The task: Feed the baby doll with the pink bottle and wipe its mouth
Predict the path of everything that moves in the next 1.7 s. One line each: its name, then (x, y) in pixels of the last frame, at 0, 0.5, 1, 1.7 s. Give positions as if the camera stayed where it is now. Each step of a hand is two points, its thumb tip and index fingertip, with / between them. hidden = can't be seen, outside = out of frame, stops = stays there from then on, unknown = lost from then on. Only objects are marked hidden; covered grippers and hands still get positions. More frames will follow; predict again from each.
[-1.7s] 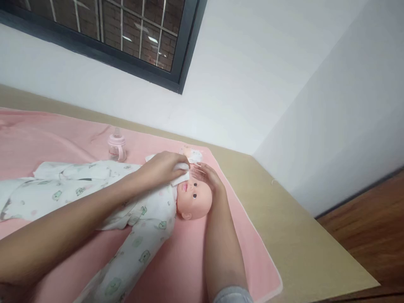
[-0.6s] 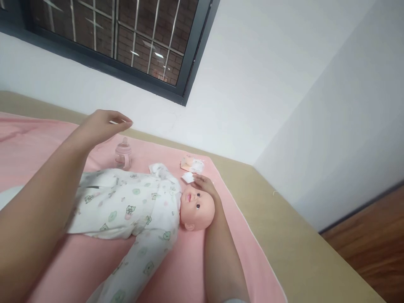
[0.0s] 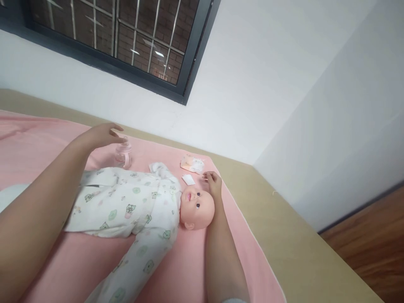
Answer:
pink baby bottle: (123, 154) (125, 153) (141, 152) (178, 152)
left hand: (130, 141)/(121, 133) (125, 157)/(122, 148) unknown

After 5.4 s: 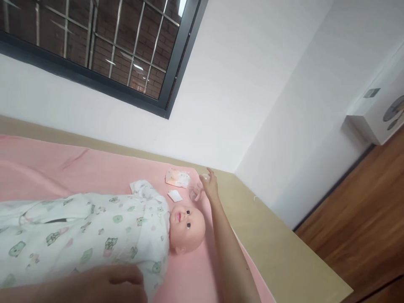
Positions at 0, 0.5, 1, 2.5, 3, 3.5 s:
pink baby bottle: (198, 189) (200, 187) (200, 175) (108, 167) (92, 172) (91, 173)
right hand: (202, 177)/(207, 169) (197, 187)/(209, 174) (196, 173)/(212, 160) (198, 191)/(207, 183) unknown

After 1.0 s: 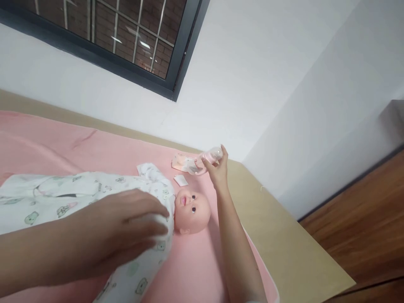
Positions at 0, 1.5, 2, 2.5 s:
pink baby bottle: (207, 161) (114, 148) (98, 152) (97, 152)
left hand: (151, 224)/(164, 225) (115, 153)/(117, 138) (101, 155)/(102, 144) (100, 161)/(99, 140)
right hand: (203, 159)/(221, 146) (204, 178)/(213, 170) unknown

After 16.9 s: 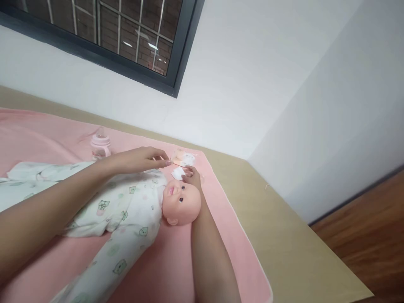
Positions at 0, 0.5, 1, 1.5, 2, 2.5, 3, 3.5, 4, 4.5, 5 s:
folded white wipe: (179, 173) (179, 159) (158, 166) (157, 193) (158, 195) (158, 189) (164, 185) (167, 186) (168, 189) (168, 185) (161, 193)
left hand: (173, 164)/(168, 167) (167, 160)/(163, 147) (168, 162)/(167, 158) (166, 189)/(168, 192) (167, 193)/(166, 193) (166, 186)/(166, 187) (169, 183)/(169, 185) (171, 185)/(174, 186) (172, 186)/(175, 188) (170, 182)/(173, 185) (166, 190)/(169, 192)
right hand: (182, 174)/(185, 167) (183, 161)/(187, 149) (172, 149)/(172, 140) (190, 164)/(187, 164) (185, 176)/(186, 176) (185, 176)/(187, 176) (184, 178)/(186, 178) (184, 178)/(187, 179) (187, 175)/(187, 176) stops

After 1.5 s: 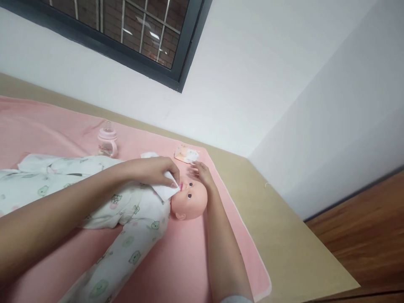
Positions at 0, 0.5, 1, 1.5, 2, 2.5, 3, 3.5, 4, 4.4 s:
folded white wipe: (167, 189) (168, 190) (167, 185) (173, 181) (176, 182) (177, 186) (176, 181) (170, 188) (170, 182) (175, 179)
right hand: (195, 160)/(192, 161) (189, 172)/(191, 172) (190, 172)/(191, 172) (188, 175)/(191, 174) (188, 174)/(191, 175) (191, 171)/(192, 172) (192, 170)/(191, 171) (191, 170)/(192, 172) (189, 172)/(192, 172) (189, 173)/(192, 173)

